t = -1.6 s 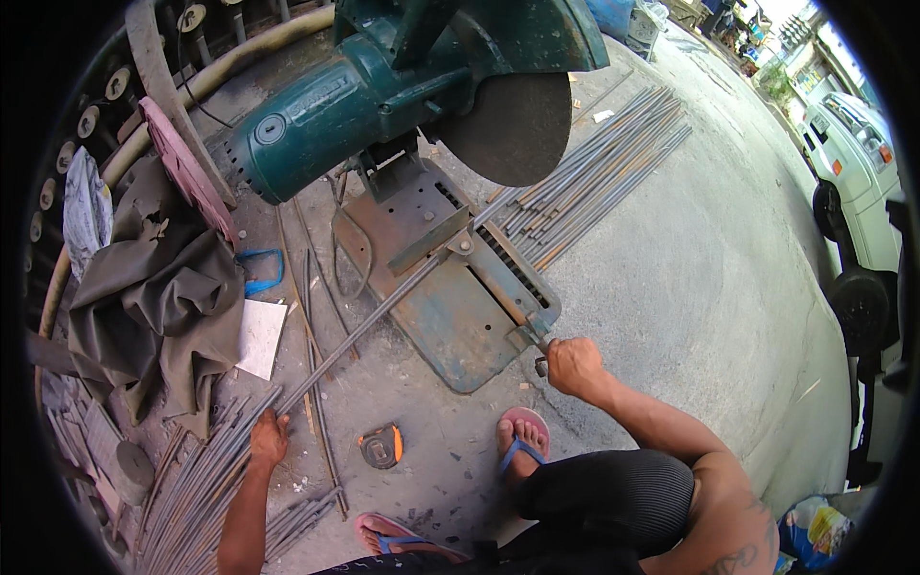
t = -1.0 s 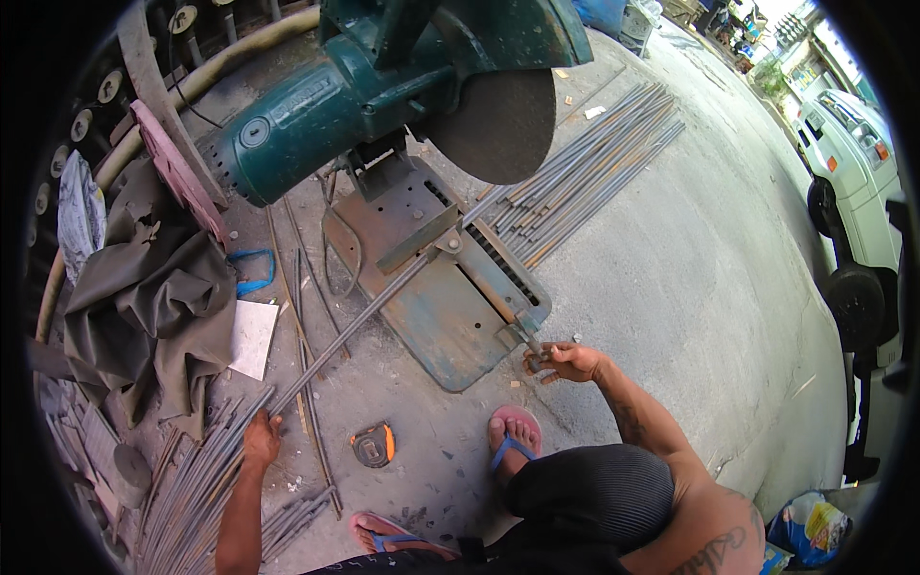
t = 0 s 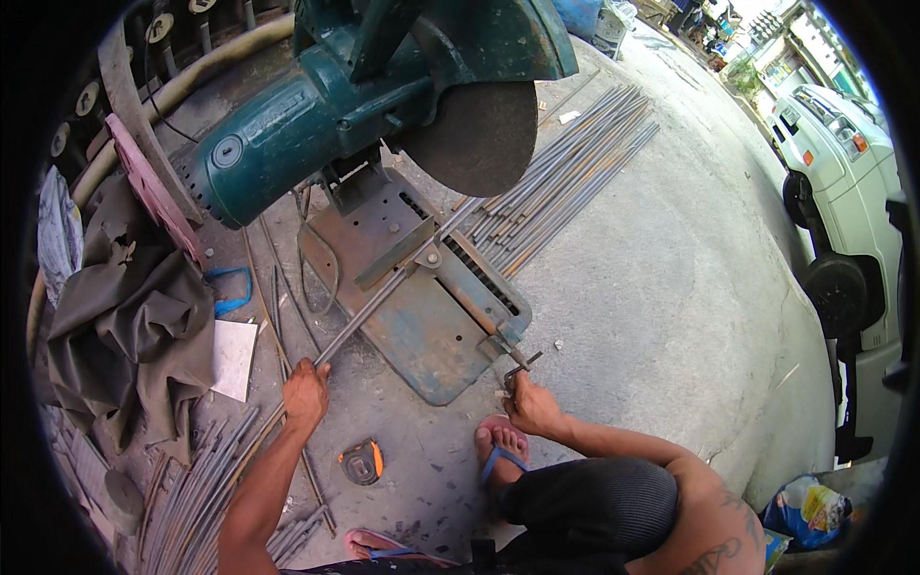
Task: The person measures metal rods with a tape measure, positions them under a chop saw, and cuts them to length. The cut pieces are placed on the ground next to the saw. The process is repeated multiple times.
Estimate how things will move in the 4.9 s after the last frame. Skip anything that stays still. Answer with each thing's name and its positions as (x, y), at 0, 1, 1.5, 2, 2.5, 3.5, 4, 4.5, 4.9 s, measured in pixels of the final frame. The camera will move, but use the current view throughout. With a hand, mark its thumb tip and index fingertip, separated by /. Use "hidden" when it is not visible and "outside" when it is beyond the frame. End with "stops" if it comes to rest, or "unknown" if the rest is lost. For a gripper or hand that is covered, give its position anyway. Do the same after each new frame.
bunch of long steel rods: (348, 332) (320, 362) (318, 354) (314, 352) (306, 311) (336, 329) (348, 322) (340, 330) (321, 352)
left hand: (324, 368)/(310, 373) (240, 474)/(228, 474) (235, 471)/(224, 470) (227, 471)/(220, 476) (215, 435)/(205, 431) (297, 373)/(283, 380) (334, 338)/(318, 347) (344, 338)/(326, 345) (321, 370)/(301, 355)
right hand: (508, 400)/(516, 383) (503, 392)/(517, 379) (494, 393)/(509, 384) (497, 394)/(512, 384) (499, 395)/(516, 386) (507, 401)/(516, 381) (503, 400)/(515, 380) (505, 395)/(514, 385) (513, 381)/(515, 371)

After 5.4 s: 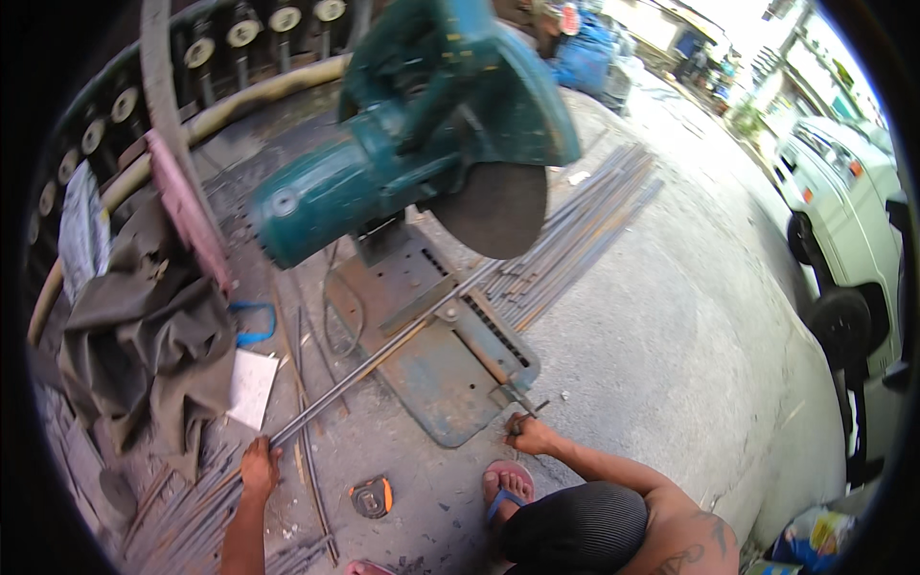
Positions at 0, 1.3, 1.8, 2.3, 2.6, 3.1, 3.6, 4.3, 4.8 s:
bunch of long steel rods: (328, 398) (361, 368) (358, 370) (358, 370) (359, 370) (358, 368) (360, 368) (365, 363) (372, 361)
left hand: (278, 451)/(267, 442) (341, 391)/(328, 387) (340, 392)/(327, 387) (334, 397)/(323, 394) (334, 399)/(322, 394) (335, 397)/(323, 393) (336, 393)/(324, 391) (332, 395)/(319, 393) (338, 390)/(325, 394)
right hand: (505, 440)/(512, 430) (500, 443)/(507, 434) (565, 340)/(564, 344) (548, 260)/(548, 251) (547, 273)/(543, 263) (544, 282)/(541, 269) (531, 293)/(530, 291) (510, 246)/(497, 249) (505, 244)/(499, 252)

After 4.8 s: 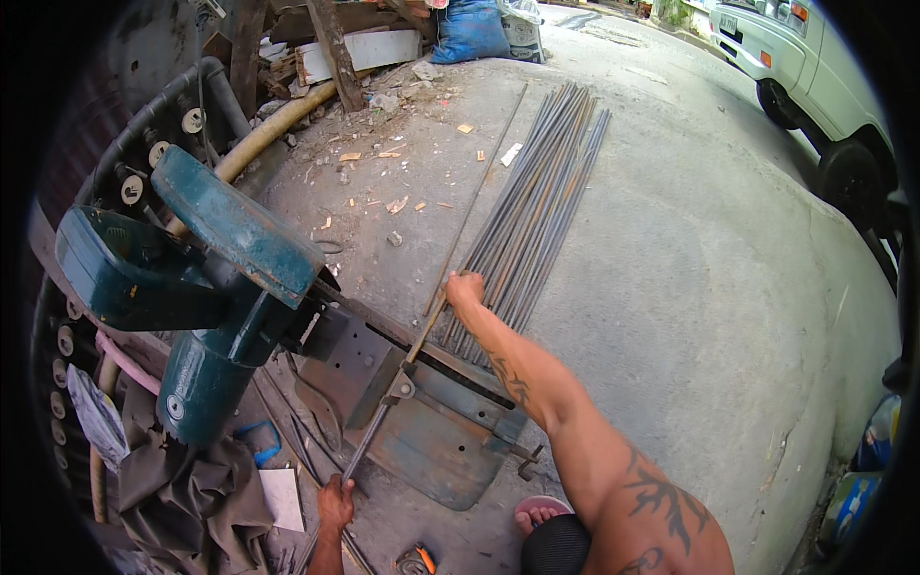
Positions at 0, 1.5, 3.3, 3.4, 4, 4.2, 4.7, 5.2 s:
bunch of long steel rods: (356, 457) (373, 447) (353, 463) stops
orange and black tape measure: (417, 561) (417, 561) outside (424, 553) (404, 568) (402, 510) (380, 476) (384, 471)
left hand: (351, 480)/(344, 485) (369, 467)/(355, 467) (429, 554)/(435, 561) (432, 521)/(436, 530) (412, 534)/(417, 542) (405, 471)/(408, 484) (388, 436)/(389, 449) (391, 432)/(393, 444)
right hand: (453, 272)/(452, 281) (487, 396)/(492, 392) (554, 311)/(545, 320) (498, 360)/(490, 371) (515, 286)/(509, 287) (486, 294)/(481, 295) (473, 271)/(469, 272) (477, 271)/(469, 270)

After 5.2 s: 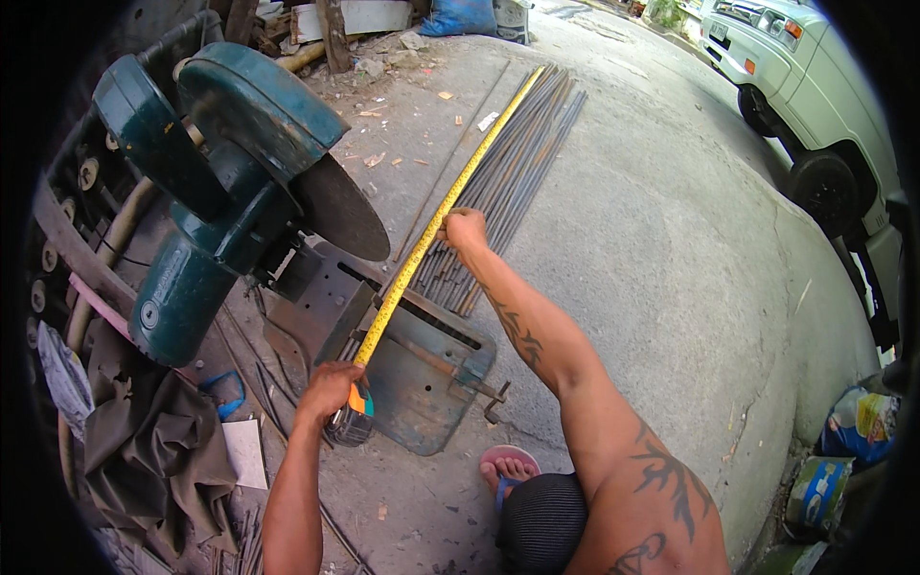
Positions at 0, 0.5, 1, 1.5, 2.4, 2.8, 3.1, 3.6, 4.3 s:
bunch of long steel rods: (346, 356) (346, 356) (346, 356) (299, 449) (297, 447) (292, 452) (290, 459) (285, 467) (329, 387)
orange and black tape measure: (351, 414) (337, 411) (329, 404) (347, 411) (347, 421) (342, 434) (341, 439) (332, 440) (346, 452)
left hand: (360, 368)/(361, 383) (346, 363)/(346, 380) (331, 356)/(327, 373) (341, 368)/(326, 382) (339, 372)/(329, 387) (331, 386)/(326, 401) (329, 393)/(325, 406) (322, 394)/(318, 407) (352, 401)/(351, 420)
right hand: (450, 218)/(443, 218) (447, 221)/(441, 222) (452, 246)/(447, 248) (429, 244)/(417, 251) (422, 240)/(420, 247) (417, 248)/(410, 259) (413, 255)/(413, 270) (413, 263)/(406, 268) (452, 201)/(436, 206)

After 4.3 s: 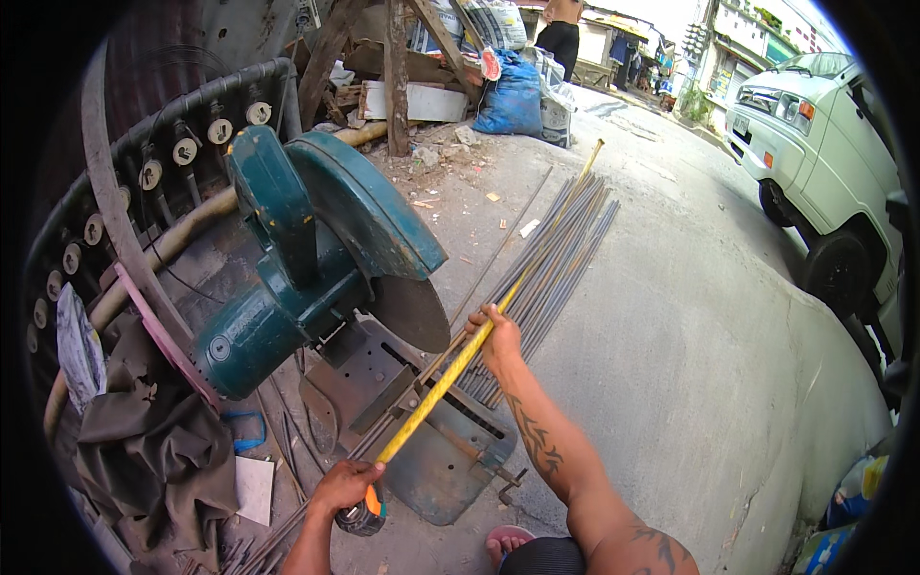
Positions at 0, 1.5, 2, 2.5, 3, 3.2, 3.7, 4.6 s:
bunch of long steel rods: (359, 450) (359, 450) (324, 487) (323, 488) (326, 487) (325, 487) (325, 486) (338, 474)
orange and black tape measure: (362, 509) (385, 567) stops
left hand: (379, 466)/(373, 482) (374, 529)/(351, 515) (328, 495)/(318, 494) stops
right hand: (494, 304)/(479, 307) (532, 489)/(536, 482) (512, 498)/(523, 506) (507, 496)/(520, 496) (507, 494)/(520, 494) (511, 496)/(523, 504) (510, 492)/(533, 465) (531, 491)/(534, 490)

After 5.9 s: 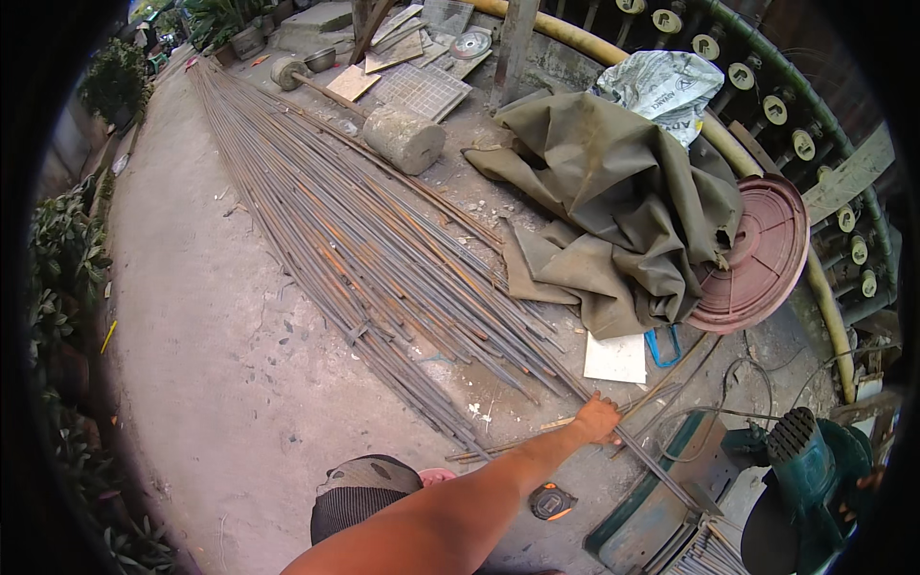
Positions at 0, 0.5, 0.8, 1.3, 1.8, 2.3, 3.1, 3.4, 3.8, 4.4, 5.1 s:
green chop saw head: (822, 489) (797, 509) (800, 510) (744, 524) (732, 523) (714, 512) (707, 512) (703, 511) (719, 514) (728, 522) (726, 523)
left hand: (615, 444)/(611, 420) (590, 479)/(581, 456) outside outside outside outside outside outside outside outside outside
right hand: (824, 509)/(822, 497) (787, 559)/(776, 568) (765, 562)/(762, 564) outside outside (675, 574)/outside (671, 573)/outside (672, 573)/outside outside outside outside

